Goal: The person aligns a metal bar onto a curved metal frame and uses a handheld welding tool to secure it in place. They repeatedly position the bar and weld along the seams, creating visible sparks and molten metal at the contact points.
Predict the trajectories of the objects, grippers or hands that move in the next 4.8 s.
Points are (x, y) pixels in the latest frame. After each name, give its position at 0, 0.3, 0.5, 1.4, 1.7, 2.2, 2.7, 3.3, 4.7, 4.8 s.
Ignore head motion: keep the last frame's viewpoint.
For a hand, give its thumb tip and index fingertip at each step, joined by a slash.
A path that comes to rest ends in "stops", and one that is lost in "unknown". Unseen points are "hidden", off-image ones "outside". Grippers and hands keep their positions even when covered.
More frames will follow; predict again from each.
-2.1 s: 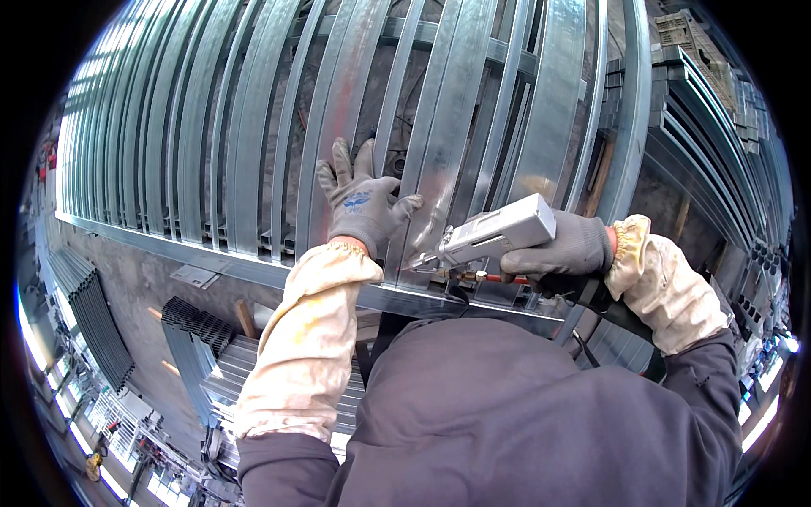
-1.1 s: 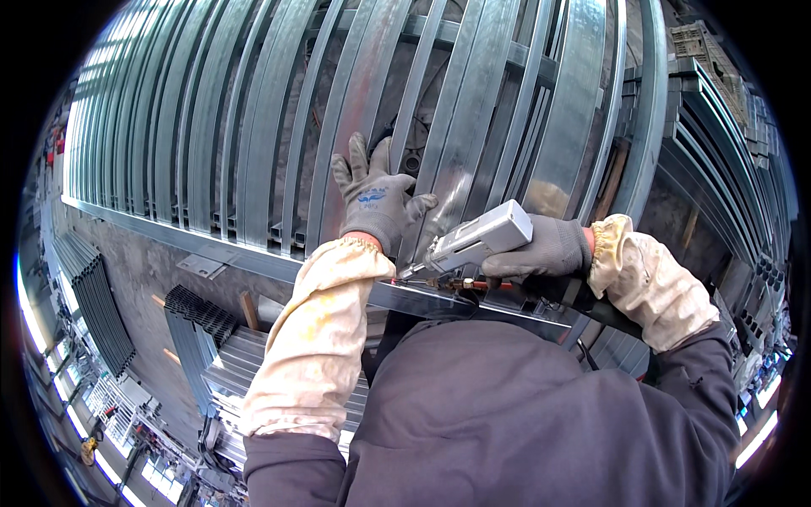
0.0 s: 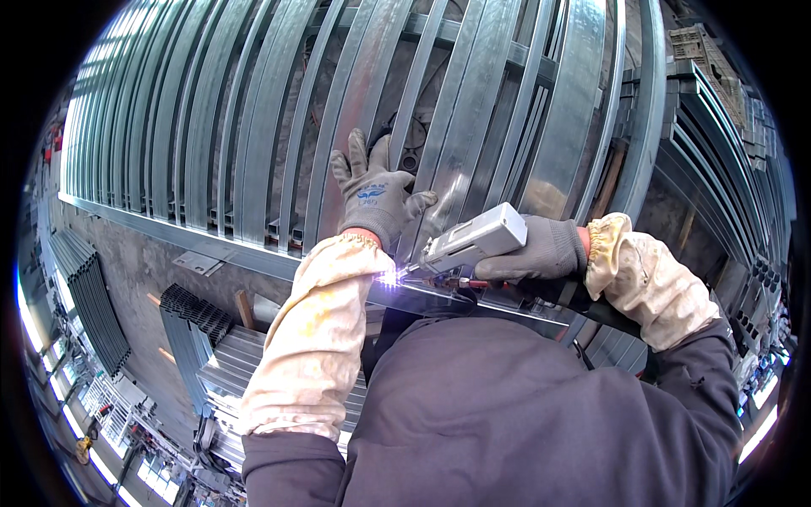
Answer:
silver handheld laser welding gun: (470, 243) (474, 245) (475, 245) (484, 248) (489, 250) (495, 251) (500, 254) (508, 257) (522, 263) (521, 263)
right hand: (478, 273)/(474, 271) (481, 277)/(475, 270) (484, 276)/(477, 271) (493, 279)/(480, 266) (496, 281)/(487, 277) (502, 283)/(492, 273) (508, 286)/(491, 270) (514, 286)/(499, 273) (527, 292)/(516, 286) (528, 293)/(517, 288)

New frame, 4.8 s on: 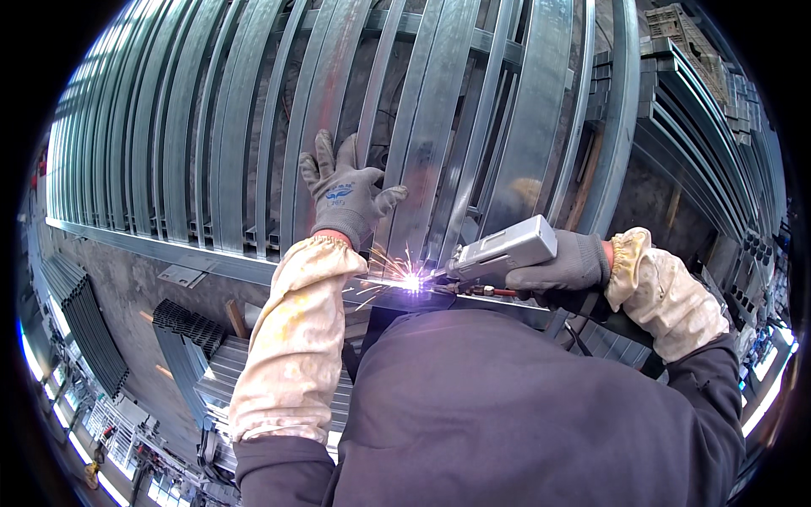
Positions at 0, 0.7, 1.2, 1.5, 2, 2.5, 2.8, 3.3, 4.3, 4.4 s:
silver handheld laser welding gun: (501, 251) (510, 243) (445, 234) (429, 228) (414, 223) (416, 223) (417, 223) (421, 225) (434, 232) (436, 227)
left hand: (405, 195)/(378, 179) (395, 197)/(380, 175) (359, 204)/(350, 170) (370, 207)/(353, 180) unknown
right hand: (508, 281)/(498, 277) (519, 274)/(504, 257) (449, 269)/(446, 266) (434, 262)/(431, 257) (418, 252)/(415, 251) (421, 255)/(419, 252) (419, 254)/(421, 253) (423, 256)/(421, 253) (440, 264)/(437, 261) (440, 262)/(438, 258)

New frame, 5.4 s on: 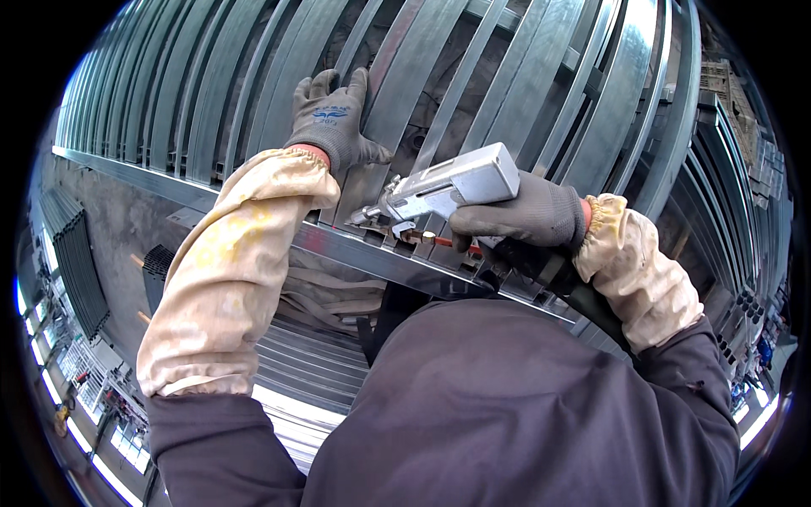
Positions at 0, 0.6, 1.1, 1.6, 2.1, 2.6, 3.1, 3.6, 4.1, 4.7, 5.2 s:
silver handheld laser welding gun: (451, 185) (404, 176) (402, 179) (398, 186) (398, 189) (404, 192) (410, 195) (417, 198) (426, 202) (436, 206) (446, 210)
right hand: (454, 223)/(435, 215) (410, 203)/(416, 213) (403, 209)/(398, 209) (397, 221)/(390, 215) (396, 229)/(392, 214) (406, 230)/(395, 216) (410, 233)/(408, 225) (419, 235)/(415, 230) (427, 238)/(418, 229) (436, 244)/(425, 233) (446, 249)/(425, 221)

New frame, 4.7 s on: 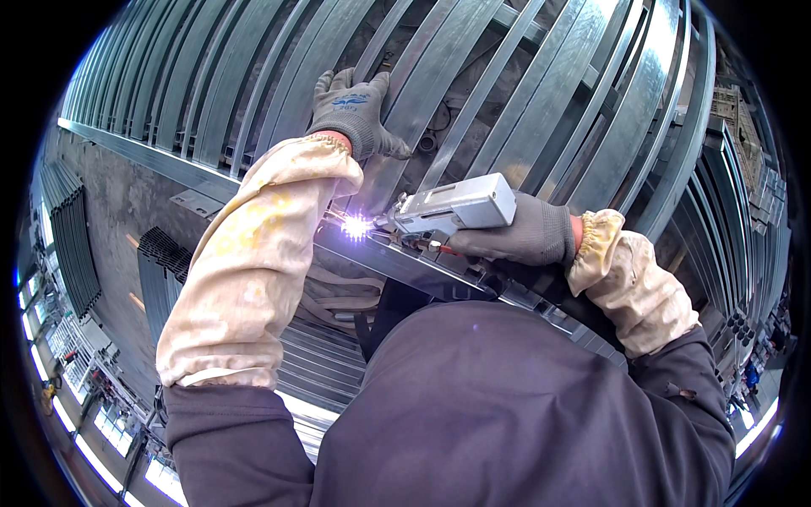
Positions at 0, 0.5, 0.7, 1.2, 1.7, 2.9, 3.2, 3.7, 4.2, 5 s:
silver handheld laser welding gun: (452, 209) (462, 214) (465, 217) (472, 220) (478, 205) (413, 197) (416, 197) (419, 198) (426, 202) (437, 207)
left hand: (398, 153)/(380, 73) (399, 155)/(380, 74) (399, 155)/(380, 74) (398, 154)/(379, 73) (397, 142)/(380, 75) (423, 281)/(379, 229) (426, 283)/(378, 227) (428, 284)/(380, 228) (423, 284)/(379, 226) (437, 291)/(390, 232)
right hand: (452, 246)/(439, 235) (461, 252)/(439, 223) (462, 251)/(444, 225) (473, 259)/(454, 232) (481, 244)/(463, 214) (413, 236)/(405, 211) (417, 238)/(403, 204) (421, 239)/(406, 206) (429, 245)/(416, 215) (441, 251)/(424, 215)

